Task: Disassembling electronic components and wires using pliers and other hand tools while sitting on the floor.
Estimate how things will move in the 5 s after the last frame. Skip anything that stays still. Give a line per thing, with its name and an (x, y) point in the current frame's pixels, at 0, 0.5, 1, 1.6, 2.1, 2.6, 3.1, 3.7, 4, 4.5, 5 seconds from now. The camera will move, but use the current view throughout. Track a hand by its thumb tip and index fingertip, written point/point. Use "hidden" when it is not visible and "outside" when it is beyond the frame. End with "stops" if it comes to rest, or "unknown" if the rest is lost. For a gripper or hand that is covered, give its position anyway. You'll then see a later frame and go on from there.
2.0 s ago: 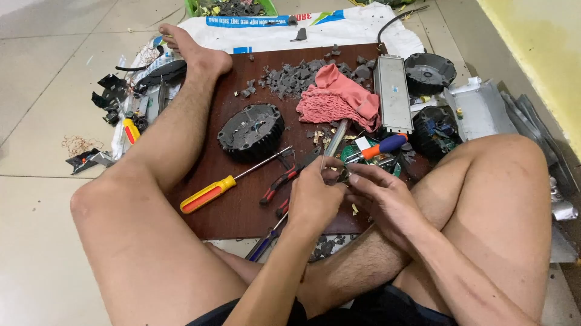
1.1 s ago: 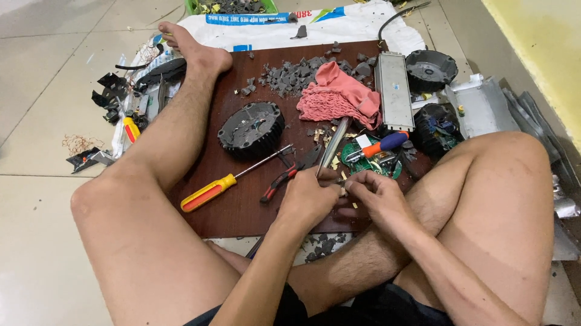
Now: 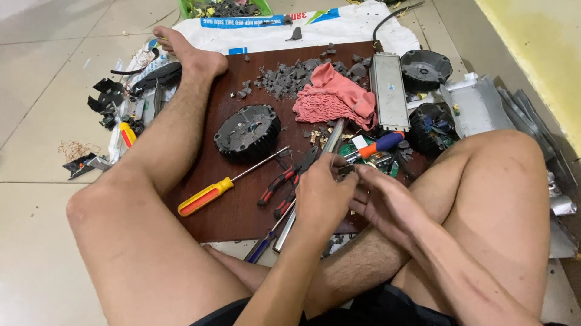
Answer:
wooden-handled knife: hidden (301, 271) (351, 179) (347, 183) (328, 165) (330, 164) (322, 162) (307, 220) (311, 220) (303, 225) (354, 176)
small copper-wound transformer: (348, 170) (356, 166) (356, 169) (352, 172) (339, 172) (343, 171) (349, 177) (355, 172) (357, 174) (376, 166) (368, 166)
left hand: (352, 179)/(345, 167) (334, 167)/(331, 187) (348, 183)/(353, 204) (346, 183)/(345, 202) (354, 177)/(335, 176) (339, 179)/(329, 173) (334, 174)/(330, 183) (317, 163)/(321, 174) (320, 162)/(324, 174) (307, 163)/(307, 174) (347, 180)/(356, 200)
right hand: (362, 167)/(352, 169) (367, 164)/(357, 154) (365, 162)/(354, 153) (361, 168)/(353, 162) (357, 174)/(348, 165) (354, 174)/(345, 166) (358, 171)/(347, 164) (366, 170)/(353, 167) (367, 171)/(358, 165) (386, 164)/(374, 159) (377, 157)/(356, 160)

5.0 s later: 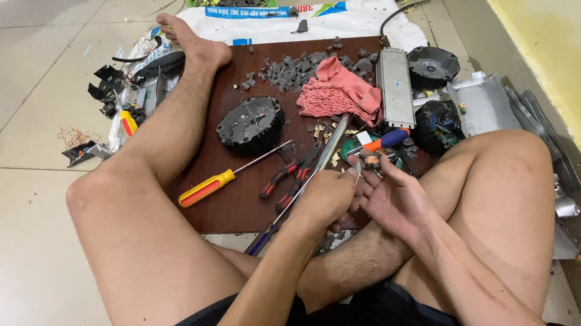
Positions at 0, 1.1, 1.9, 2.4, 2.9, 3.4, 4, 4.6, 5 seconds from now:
wooden-handled knife: (357, 172) (334, 160) (332, 158) (332, 159) (355, 173) (360, 180) (361, 178) stops
small copper-wound transformer: (371, 162) (363, 172) (353, 176) (366, 166) (368, 170) (365, 170) (371, 170) (372, 173) (378, 170)
left hand: (350, 175)/(357, 196) (356, 171)/(343, 181) (345, 174)/(337, 175) (352, 169)/(344, 170) (348, 184)/(354, 202) (356, 186)/(362, 204) (358, 180)/(364, 198) (358, 182)/(356, 191) (354, 183)/(358, 202)
right hand: (381, 153)/(359, 155) (369, 165)/(356, 169) (361, 165)/(352, 173) (375, 158)/(361, 163) (380, 157)/(358, 155) (377, 160)/(351, 154) (378, 154)/(343, 168) (379, 157)/(361, 171) (385, 157)/(367, 162)

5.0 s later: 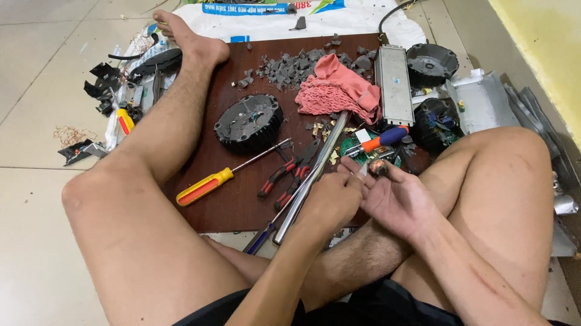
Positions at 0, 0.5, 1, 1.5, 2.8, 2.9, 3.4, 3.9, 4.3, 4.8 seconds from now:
wooden-handled knife: (361, 172) (349, 167) (341, 159) (339, 157) (335, 157) (337, 156) (346, 165) (346, 166) (342, 157) (330, 158)
small copper-wound transformer: (378, 168) (372, 163) (364, 163) (355, 166) (365, 164) (364, 165) (367, 162) (365, 160) (360, 166) (354, 177)
left hand: (354, 181)/(357, 200) (357, 171)/(357, 189) (365, 173)/(355, 178) (351, 174)/(337, 170) (339, 162)/(337, 175) (339, 162)/(338, 174) (347, 172)/(345, 177) (352, 171)/(344, 169) (351, 175)/(344, 179) (346, 175)/(337, 181)
right hand: (384, 155)/(367, 160) (380, 163)/(370, 159) (374, 164)/(361, 158) (365, 163)/(355, 161) (373, 160)/(357, 159) (374, 161)/(362, 159) (377, 164)/(367, 159) (377, 159)/(365, 159) (369, 165)/(359, 150) (359, 170)/(350, 154)

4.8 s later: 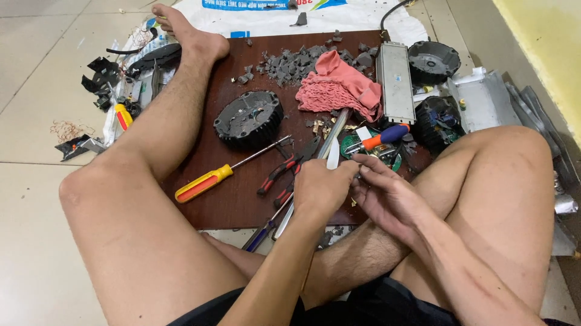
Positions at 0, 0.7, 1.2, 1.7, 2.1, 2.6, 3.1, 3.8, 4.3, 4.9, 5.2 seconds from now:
wooden-handled knife: (333, 156) (332, 157) (325, 156) (328, 158) (340, 162) (358, 169) (359, 167) (360, 168) (359, 167) (356, 164) (358, 170)
small copper-wound transformer: (357, 175) (354, 174) (348, 177) (347, 181) (361, 162) (367, 160) stops
left hand: (349, 173)/(340, 179) (346, 174)/(342, 180) (346, 175)/(335, 178) (341, 173)/(328, 177) (335, 159)/(345, 174) (359, 179)/(359, 202) (361, 176)/(360, 193) (354, 172)/(360, 192) (355, 170)/(364, 187) (352, 171)/(352, 186) (355, 180)/(358, 195)
right hand: (362, 168)/(353, 151) (362, 170)/(354, 155) (354, 175)/(348, 162) (349, 176)/(345, 166) (373, 157)/(363, 155) (375, 156)/(370, 154) (369, 159)/(362, 157) (372, 155)/(362, 156) (374, 157)/(364, 158) stops

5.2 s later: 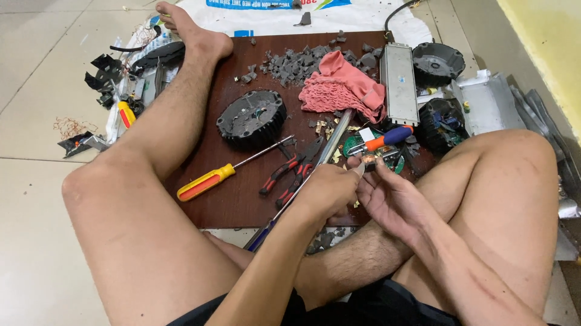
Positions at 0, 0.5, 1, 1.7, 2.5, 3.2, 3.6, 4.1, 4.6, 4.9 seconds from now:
wooden-handled knife: (359, 169) (356, 166) (338, 190) (315, 221) (316, 216) (316, 215) (327, 167) (323, 162) stops
small copper-wound transformer: (369, 162) (366, 161) (353, 167) (350, 167) (345, 171) (346, 171) (345, 173) (346, 171) (350, 168) (349, 165)
left hand: (356, 179)/(359, 194) (349, 172)/(351, 188) (337, 148)/(339, 159) (343, 168)/(338, 172) (337, 180)/(334, 170) (344, 181)/(338, 164) (344, 185)/(343, 170) (340, 174)/(339, 162) (346, 175)/(339, 167) (339, 174)/(338, 165)
right hand: (378, 158)/(364, 157) (374, 160)/(363, 159) (365, 163)/(352, 156) (349, 173)/(351, 155) (348, 183)/(352, 161) (348, 179)/(350, 159) (351, 176)/(351, 170) (353, 163)/(348, 164) (351, 175)/(351, 154) (359, 171)/(356, 152)

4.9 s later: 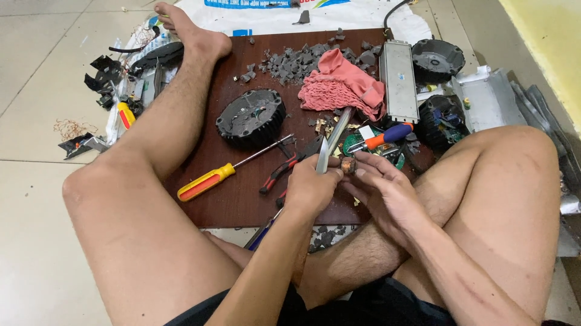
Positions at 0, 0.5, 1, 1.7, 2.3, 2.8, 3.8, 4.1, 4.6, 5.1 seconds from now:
wooden-handled knife: (322, 161) (323, 161) (324, 159) (346, 174) (346, 175) (329, 183) (239, 186) stops
small copper-wound transformer: (349, 166) (347, 168) (346, 174) (353, 165) (350, 167) (344, 172) (384, 122) (403, 104) (400, 103) hidden
shiny steel tube: (338, 129) (338, 129) (338, 129) (338, 129) (338, 129) (338, 129) (338, 129) (334, 149) (362, 183) (443, 83)
left hand: (338, 175)/(338, 165) (343, 173)/(340, 163) (344, 161)/(330, 164) (345, 180)/(342, 195) (340, 183)/(339, 192) (320, 189)/(324, 192) (330, 196)/(308, 178) (322, 175)/(313, 176) (344, 204)/(321, 191) (383, 158)/(370, 158)
right hand: (358, 172)/(356, 152) (352, 172)/(353, 156) (342, 177)/(344, 159) (350, 176)/(354, 152) (348, 176)/(359, 154) (338, 183)/(344, 166) (372, 124)/(369, 119) (401, 110)/(404, 101) (408, 119)/(416, 104) (409, 115)/(417, 92)

